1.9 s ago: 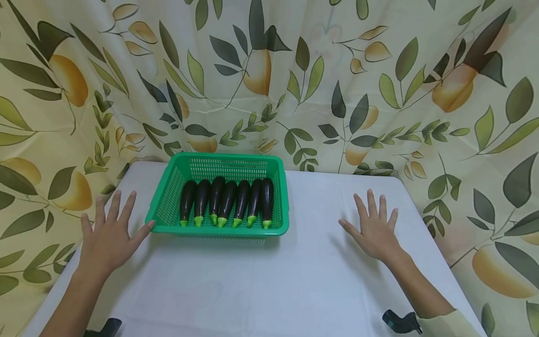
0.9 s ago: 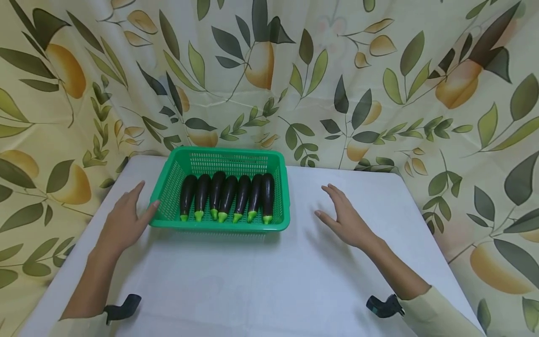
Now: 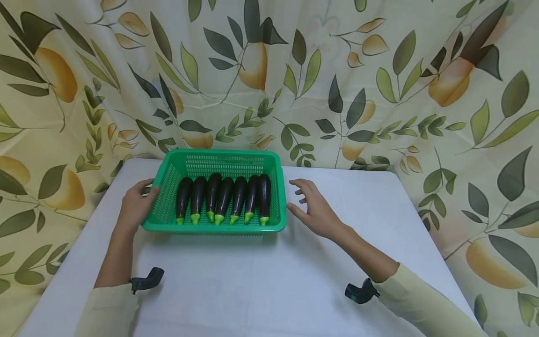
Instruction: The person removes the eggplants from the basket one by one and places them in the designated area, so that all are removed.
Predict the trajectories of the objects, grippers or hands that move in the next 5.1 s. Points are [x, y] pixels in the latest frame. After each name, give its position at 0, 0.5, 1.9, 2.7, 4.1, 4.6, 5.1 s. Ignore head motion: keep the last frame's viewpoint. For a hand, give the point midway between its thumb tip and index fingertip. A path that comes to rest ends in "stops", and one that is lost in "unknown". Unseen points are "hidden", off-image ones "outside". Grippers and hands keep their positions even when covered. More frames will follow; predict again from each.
purple eggplant: [198, 198] [198, 198] [198, 198] [189, 197] [170, 194] stops
purple eggplant: [212, 195] [212, 195] [212, 195] [200, 194] [182, 185] stops
purple eggplant: [224, 198] [224, 198] [224, 198] [210, 198] [190, 189] stops
purple eggplant: [238, 198] [238, 198] [238, 198] [223, 198] [205, 202] [204, 195] [204, 195]
purple eggplant: [251, 198] [251, 198] [251, 198] [236, 196] [196, 199] [198, 204] [202, 209]
purple eggplant: [264, 198] [264, 198] [264, 207] [247, 206] [205, 221] stops
right hand: [297, 193] [285, 188] [264, 183] [259, 191] [222, 188] [224, 184] [222, 183]

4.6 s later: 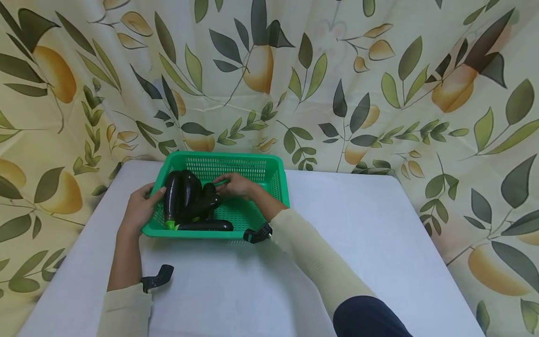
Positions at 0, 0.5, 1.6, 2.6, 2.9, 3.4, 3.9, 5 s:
purple eggplant: [200, 208] [204, 213] [201, 206] [213, 186] [217, 192] [216, 195] [217, 194] [234, 191]
right hand: [226, 187] [224, 186] [225, 195] [227, 162] [224, 167] [223, 178] [227, 176] [241, 174]

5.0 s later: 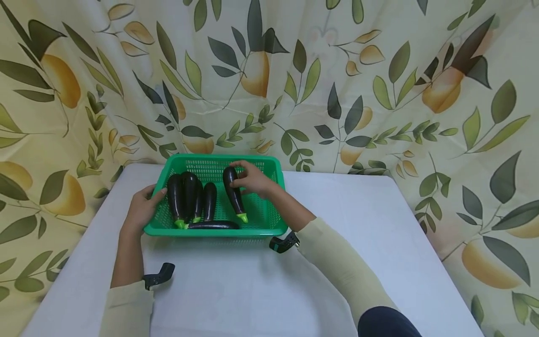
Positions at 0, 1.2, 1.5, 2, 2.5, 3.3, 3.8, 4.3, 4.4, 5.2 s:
purple eggplant: [233, 192] [252, 190] [261, 187] [279, 190] [295, 189] [301, 200] [296, 206] [298, 207] stops
right hand: [239, 175] [263, 169] [273, 167] [291, 170] [308, 171] [312, 183] [307, 189] stops

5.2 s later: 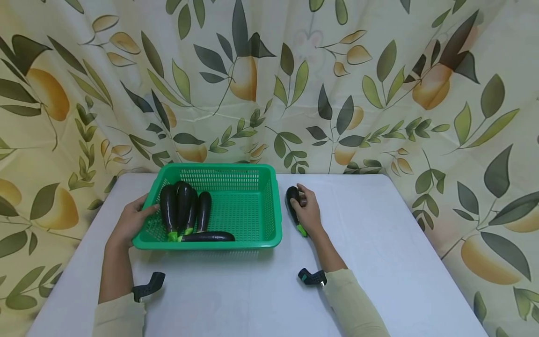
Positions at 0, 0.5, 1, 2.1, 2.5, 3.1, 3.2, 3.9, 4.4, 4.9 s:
right hand: [304, 191] [305, 192] [305, 191] [311, 187] [303, 180] [272, 178] [264, 182] [231, 208] [225, 208] [224, 211]

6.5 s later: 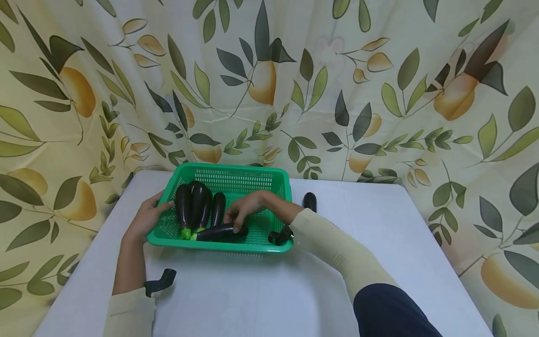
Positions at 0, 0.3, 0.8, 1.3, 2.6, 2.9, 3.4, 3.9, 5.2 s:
purple eggplant: [219, 231] [215, 225] [210, 199] [219, 199] [256, 194] [265, 194] [286, 193] [305, 197] [324, 213]
right hand: [242, 230] [238, 219] [230, 189] [235, 179] [267, 173] [276, 172] [299, 173] [317, 180] [337, 197]

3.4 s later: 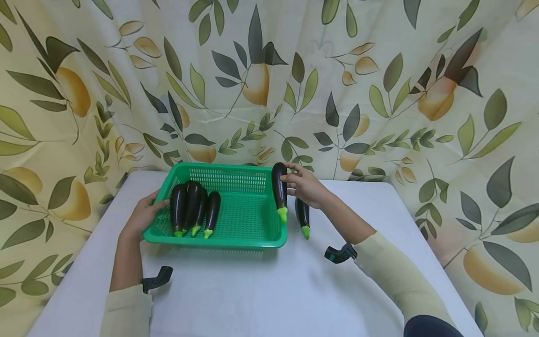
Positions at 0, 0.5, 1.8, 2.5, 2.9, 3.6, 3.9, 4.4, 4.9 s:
purple eggplant: [280, 190] [298, 195] [317, 210] stops
right hand: [292, 172] [309, 178] [329, 195] stops

